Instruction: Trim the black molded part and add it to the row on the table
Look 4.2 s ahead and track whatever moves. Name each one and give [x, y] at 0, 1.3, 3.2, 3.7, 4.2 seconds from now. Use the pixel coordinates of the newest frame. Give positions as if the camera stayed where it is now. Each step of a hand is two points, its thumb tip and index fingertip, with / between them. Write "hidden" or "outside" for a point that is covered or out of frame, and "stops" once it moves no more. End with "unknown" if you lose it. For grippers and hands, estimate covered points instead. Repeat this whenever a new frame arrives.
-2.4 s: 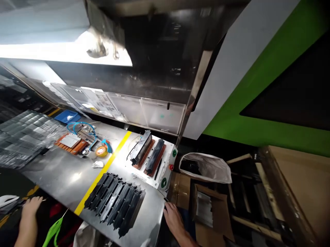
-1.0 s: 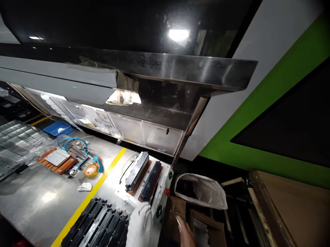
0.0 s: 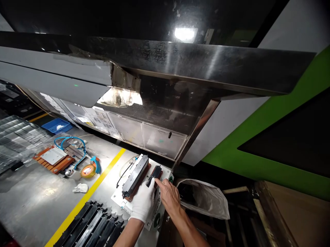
black molded plastic part: [135, 176] [135, 176] hidden [123, 187] outside
black marker pen: hidden hidden [155, 194] [177, 229] outside
left hand: [151, 189]/[153, 179] [144, 203]/[145, 195] unknown
right hand: [164, 186]/[156, 179] [157, 203]/[148, 198] [156, 202]/[157, 192] [180, 226]/[180, 217] outside

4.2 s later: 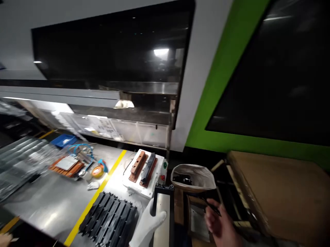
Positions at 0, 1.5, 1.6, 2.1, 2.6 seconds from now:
black molded plastic part: [163, 216] outside outside outside outside
black marker pen: [212, 207] [240, 231] [245, 235] [244, 240] outside
left hand: [165, 212]/[163, 198] outside outside outside outside/[206, 242]
right hand: [220, 205]/[209, 203] [231, 224]/[223, 228] [239, 228]/[228, 230] [232, 233]/[222, 234] outside

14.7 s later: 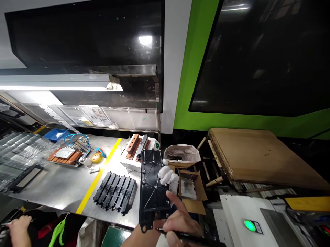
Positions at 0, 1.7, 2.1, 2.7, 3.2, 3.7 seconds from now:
black molded plastic part: hidden [132, 187] [128, 182] [121, 176] stops
black marker pen: [188, 237] [173, 177] [166, 172] [161, 171] [157, 169] [148, 155]
right hand: [170, 231]/[163, 230] [174, 176]/[168, 171] [164, 170]/[163, 167] unknown

